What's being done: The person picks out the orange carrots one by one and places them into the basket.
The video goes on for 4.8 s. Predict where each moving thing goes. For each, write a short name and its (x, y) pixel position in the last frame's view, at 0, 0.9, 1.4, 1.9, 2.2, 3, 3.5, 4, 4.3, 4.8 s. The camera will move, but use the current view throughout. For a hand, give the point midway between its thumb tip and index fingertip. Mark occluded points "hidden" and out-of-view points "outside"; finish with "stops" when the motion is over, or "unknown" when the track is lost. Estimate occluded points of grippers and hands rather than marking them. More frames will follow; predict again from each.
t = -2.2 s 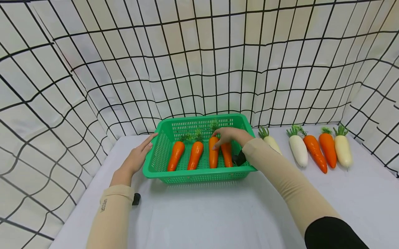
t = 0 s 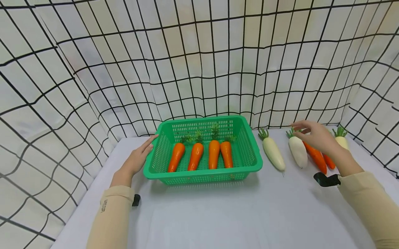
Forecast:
long orange carrot with feathery leaves: (317, 156) (315, 153) (314, 153) (318, 147) (320, 141) (293, 127) (262, 129) (237, 131) (229, 130) (216, 133)
right hand: (283, 130) (301, 141) (300, 141) (303, 134) (303, 127) (275, 114) (243, 116) (219, 120) (211, 119) (201, 121)

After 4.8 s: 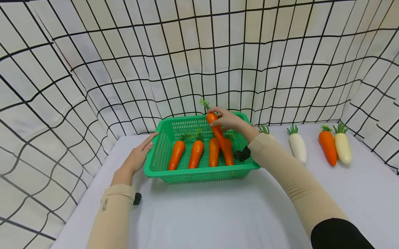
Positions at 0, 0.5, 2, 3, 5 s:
long orange carrot with feathery leaves: (217, 131) (209, 136) (206, 151) stops
right hand: (202, 118) (195, 125) (197, 138) (235, 121) unknown

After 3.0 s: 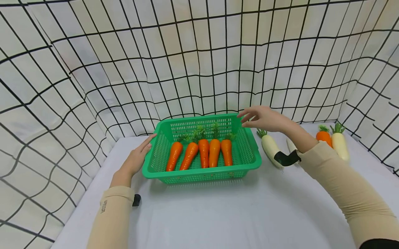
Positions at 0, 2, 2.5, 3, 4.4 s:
plump orange carrot with short leaves: (324, 140) hidden hidden (317, 133) (249, 117)

